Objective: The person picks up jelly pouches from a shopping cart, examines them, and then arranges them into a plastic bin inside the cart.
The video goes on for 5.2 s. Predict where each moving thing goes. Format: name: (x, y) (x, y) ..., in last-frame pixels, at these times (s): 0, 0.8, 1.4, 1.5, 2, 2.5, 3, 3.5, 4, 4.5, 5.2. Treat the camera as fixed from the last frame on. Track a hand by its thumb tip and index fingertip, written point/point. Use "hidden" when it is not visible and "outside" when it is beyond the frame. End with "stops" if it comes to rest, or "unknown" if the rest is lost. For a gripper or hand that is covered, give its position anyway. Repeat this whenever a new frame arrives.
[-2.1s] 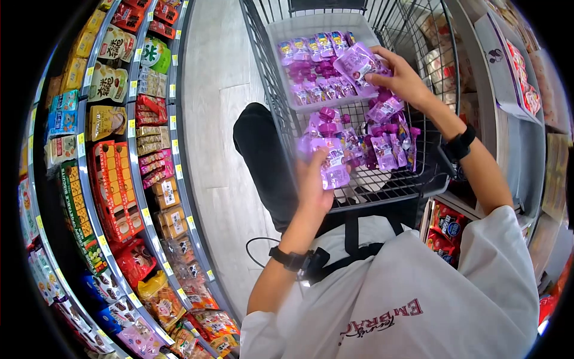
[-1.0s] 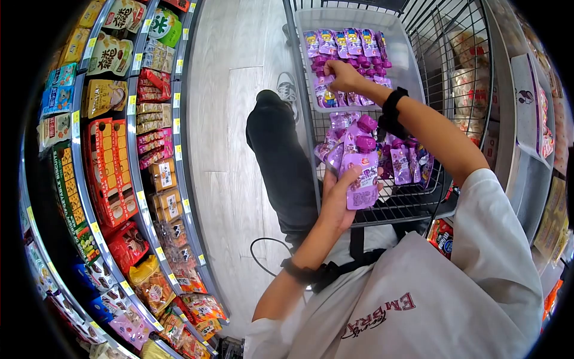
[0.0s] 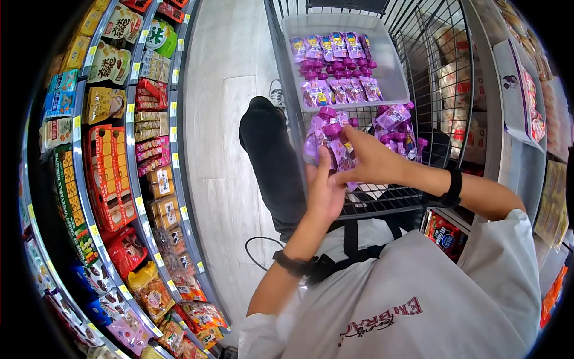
purple jelly pouch: (342, 153) (325, 89) stops
purple jelly pouch: (323, 144) (329, 141) (336, 132) (342, 113) (347, 90) (349, 89) stops
purple jelly pouch: (312, 148) (312, 150) (339, 154) (327, 149) (342, 149) (348, 114) (360, 88) stops
left hand: (322, 145)/(325, 132) (327, 147)/(333, 135) (334, 148)/(327, 134) (333, 149)/(319, 133) (336, 153)/(326, 133) (350, 156)/(322, 132) (371, 179)/(371, 170) (374, 191)/(376, 188) (365, 202)/(368, 200) (367, 197)/(370, 195) (365, 189)/(368, 181)
right hand: (335, 173)/(336, 130) (330, 83)/(336, 71) (339, 135)/(337, 120) (346, 115)/(344, 103) (339, 81)/(344, 71) (348, 104)/(343, 85) (359, 75)/(360, 66) (344, 102)/(345, 99) (350, 155)/(320, 127) (341, 156)/(311, 134) (332, 159)/(321, 145)

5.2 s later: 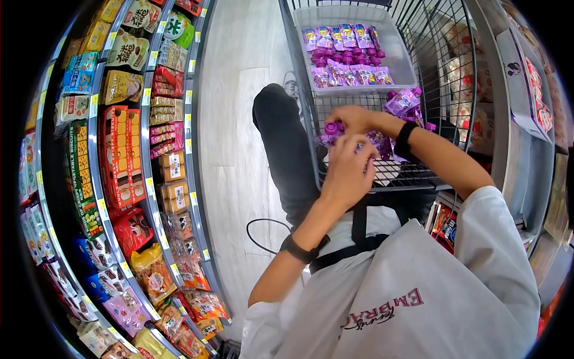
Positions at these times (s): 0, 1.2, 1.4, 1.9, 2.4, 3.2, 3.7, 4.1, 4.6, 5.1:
purple jelly pouch: (359, 144) (379, 137) (383, 135) (397, 58) (381, 74) stops
purple jelly pouch: (335, 144) (343, 156) (350, 154) (364, 156) (375, 166) (378, 166) (378, 164) (378, 162) (376, 139) (373, 119)
purple jelly pouch: hidden hidden hidden (346, 136) (346, 136) (346, 128) (347, 129) (349, 133) (346, 125) (342, 131)
left hand: (371, 161)/(373, 153) (339, 152)/(346, 139) (347, 150)/(349, 137) (362, 153)/(362, 125) (361, 156)/(358, 134) (367, 151)/(363, 134) (368, 151)/(363, 136) (367, 156)/(364, 136) (368, 139)/(361, 128) (353, 128)/(354, 130)
right hand: (339, 139)/(329, 125) (381, 162)/(391, 153) (384, 159)/(388, 136) (391, 59)/(399, 50) (377, 78)/(379, 69) (375, 30)/(371, 21) (371, 35)/(380, 35) (369, 29)/(375, 30) (360, 32)/(366, 31) (371, 98)/(365, 82)

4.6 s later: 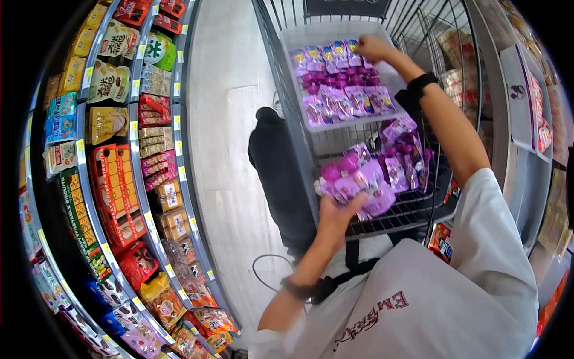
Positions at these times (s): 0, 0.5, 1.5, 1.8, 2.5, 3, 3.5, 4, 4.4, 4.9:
purple jelly pouch: (373, 186) (371, 173) (301, 61) stops
purple jelly pouch: (343, 188) (340, 184) (347, 180) (346, 185) (321, 45) (314, 53) stops
purple jelly pouch: (359, 161) (359, 161) (359, 161) (359, 161) (359, 161) (359, 161) (358, 167) (359, 156) (360, 193) (351, 197)
left hand: (365, 194)/(358, 178) (350, 183)/(351, 180) (353, 188)/(342, 173) (338, 181)/(336, 175) (347, 190)/(349, 183) (349, 194)/(350, 184) (349, 201)/(351, 190) (346, 184)/(340, 173) (358, 191)/(349, 178) (358, 193)/(354, 182)
right hand: (353, 53)/(359, 50) (369, 155)/(362, 135) (330, 138)/(324, 128) (338, 175)/(331, 161) (324, 53)/(325, 53) (313, 55)/(328, 47) (359, 169)/(346, 149) (370, 164)/(378, 157) (385, 182)/(392, 147) (385, 188)/(379, 155)

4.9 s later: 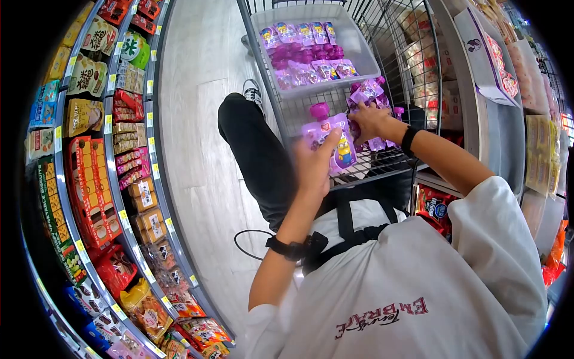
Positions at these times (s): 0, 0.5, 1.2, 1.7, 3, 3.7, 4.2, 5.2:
purple jelly pouch: hidden hidden (379, 135) (384, 156) (378, 95) (305, 27) (299, 23) (299, 23)
purple jelly pouch: hidden hidden hidden (402, 139) (363, 141) (366, 137) (363, 127) (316, 25)
purple jelly pouch: hidden hidden hidden (372, 142) (333, 152) (337, 148) (333, 139) (339, 138)
left hand: (337, 130)/(331, 123) (337, 131)/(333, 124) (336, 131)/(332, 126) (334, 125)/(339, 119) (328, 151)/(340, 129) (339, 150)/(337, 133) (337, 145)/(334, 125) (344, 142)/(345, 122)
right hand: (362, 144)/(351, 115) (374, 132)/(357, 117) (374, 132)/(365, 121) (387, 128)/(385, 112) (390, 108)/(379, 90) (305, 19)/(309, 11) (316, 37)/(319, 44) (322, 25)/(320, 26)

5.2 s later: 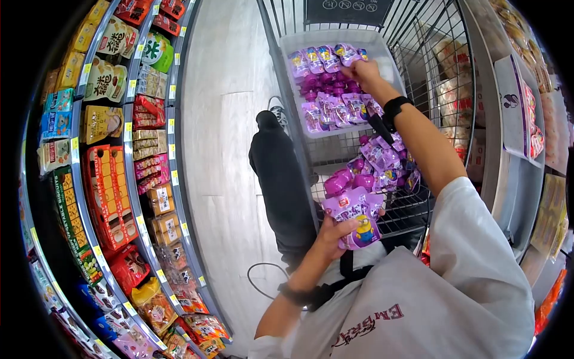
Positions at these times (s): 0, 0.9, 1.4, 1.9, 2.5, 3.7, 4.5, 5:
purple jelly pouch: hidden hidden (336, 196) (335, 195) (345, 195) (347, 192) (352, 186) (358, 190)
purple jelly pouch: (354, 218) (358, 206) (360, 41) (356, 56) stops
purple jelly pouch: (373, 205) (371, 200) (355, 200) (356, 198) (371, 206) (366, 53) (362, 53) (370, 58)
left hand: (358, 220)/(364, 191) (366, 198)/(358, 181) (359, 195)/(353, 181) (349, 197)/(349, 179) (355, 189)/(352, 177) (352, 189)/(352, 178) (354, 189)/(353, 174) (360, 192)/(345, 175)
right hand: (354, 57)/(352, 57) (364, 181)/(351, 161) (376, 45)/(373, 42) (356, 64)/(359, 72) (381, 182)/(383, 176) (354, 65)/(362, 46) (343, 58)/(357, 47) (355, 173)/(346, 159)

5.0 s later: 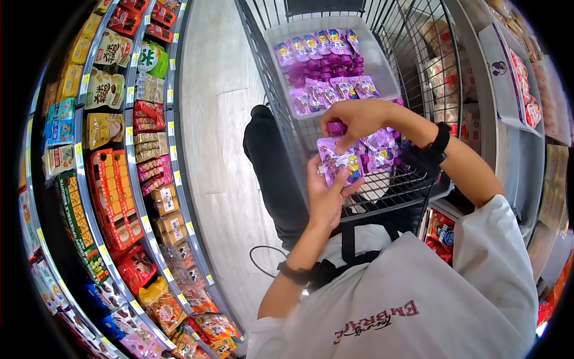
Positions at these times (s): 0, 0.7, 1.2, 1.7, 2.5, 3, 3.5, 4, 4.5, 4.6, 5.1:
purple jelly pouch: (340, 160) (293, 73) (284, 57) stops
purple jelly pouch: hidden hidden hidden hidden (387, 164) (359, 185) (389, 93) (320, 96) (319, 102) stops
purple jelly pouch: hidden hidden hidden hidden (356, 125) (347, 138) (356, 142) (356, 141) (349, 137) (351, 136) (354, 74)
bunch of purple jelly pouches: hidden (363, 155) (363, 155) (368, 157) (359, 165) (335, 170) (339, 176) stops
left hand: (347, 166)/(332, 152) (346, 169)/(341, 156) (346, 174)/(345, 160) (346, 173)/(343, 161) (330, 161)/(325, 146) (347, 173)/(327, 146) (346, 178)/(331, 152) (344, 177)/(328, 151) (338, 172)/(331, 149) (341, 175)/(331, 150) (344, 176)/(334, 147)
right hand: (340, 147)/(331, 135) (301, 84)/(294, 70) (375, 171)/(349, 153) (377, 157)/(347, 148) (371, 147)/(368, 119) (363, 173)/(359, 129) (397, 77)/(397, 72) (330, 95)/(326, 91) (357, 141)/(345, 127) (364, 150)/(348, 132) (357, 65)/(356, 63)

